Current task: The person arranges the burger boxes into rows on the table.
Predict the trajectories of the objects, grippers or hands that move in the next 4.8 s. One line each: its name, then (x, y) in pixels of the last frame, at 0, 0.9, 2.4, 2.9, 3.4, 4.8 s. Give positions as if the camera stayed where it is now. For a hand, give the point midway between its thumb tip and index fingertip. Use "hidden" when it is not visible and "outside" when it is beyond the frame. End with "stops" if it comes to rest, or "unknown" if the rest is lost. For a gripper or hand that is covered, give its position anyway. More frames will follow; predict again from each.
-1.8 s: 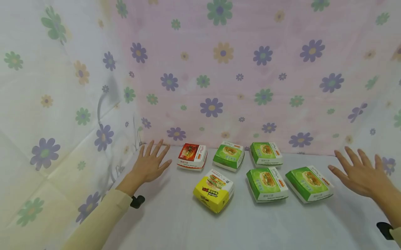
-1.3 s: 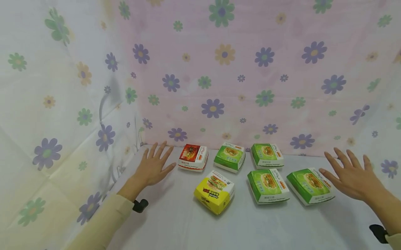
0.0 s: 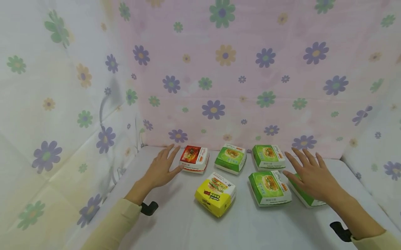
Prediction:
right hand: (280, 164) (247, 158) (204, 146) (199, 149) (198, 153) (197, 155)

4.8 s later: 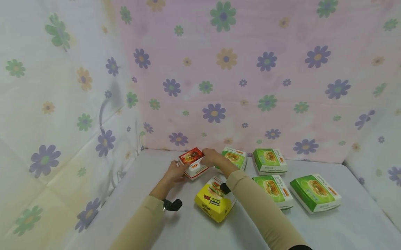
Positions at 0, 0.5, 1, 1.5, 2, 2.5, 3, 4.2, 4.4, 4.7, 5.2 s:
left hand: (179, 163) (179, 160) (180, 160) (179, 157) (178, 153) (177, 152) (172, 152) (192, 184) (196, 186) (198, 188) (202, 189)
right hand: (198, 159) (198, 162) (199, 162) (197, 161) (197, 159) (199, 159) (203, 156) (223, 182) (223, 186) stops

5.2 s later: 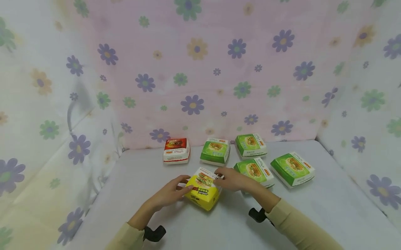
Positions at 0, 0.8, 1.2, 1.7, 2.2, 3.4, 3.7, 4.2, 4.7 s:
left hand: (189, 182) (188, 178) (183, 176) (188, 181) (187, 176) (184, 180) (184, 175) stops
right hand: (210, 178) (211, 187) (212, 175) (205, 175) (205, 173) (203, 172) (202, 174) (202, 180) (200, 183)

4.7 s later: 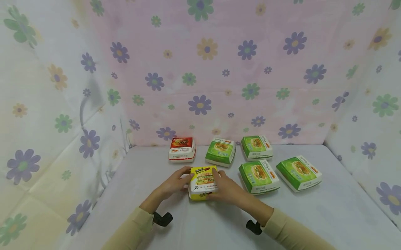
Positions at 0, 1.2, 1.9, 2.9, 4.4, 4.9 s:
yellow and white burger box: (203, 183) (184, 179) (177, 182) stops
left hand: (190, 171) (171, 168) (164, 171) (162, 166) (199, 158) (206, 149)
right hand: (205, 183) (188, 179) (181, 183) (189, 187) (229, 161) (229, 145)

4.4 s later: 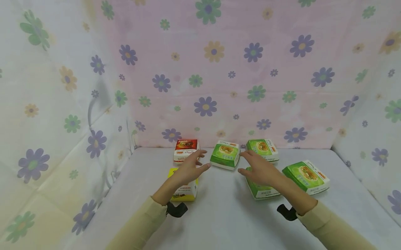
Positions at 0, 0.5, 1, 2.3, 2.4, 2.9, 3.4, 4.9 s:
left hand: (205, 158) (211, 150) (208, 150) (208, 150) (207, 150) (211, 155) (210, 154) (208, 152)
right hand: (234, 162) (235, 146) (231, 143) (232, 152) (233, 152) (231, 148) (231, 155) (232, 154)

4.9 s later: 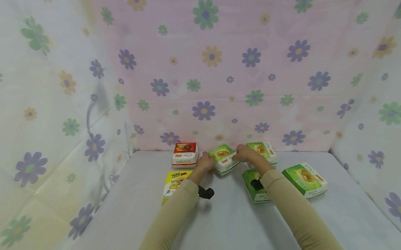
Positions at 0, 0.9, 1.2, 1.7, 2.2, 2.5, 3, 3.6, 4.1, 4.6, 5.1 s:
left hand: (206, 155) (212, 158) (211, 157) (211, 156) (210, 154) (209, 154) (210, 150) (216, 157) (222, 170) (235, 181) (242, 181)
right hand: (230, 157) (227, 166) (225, 166) (224, 165) (223, 162) (223, 162) (227, 162) (231, 162) (246, 170) (262, 169) (264, 168)

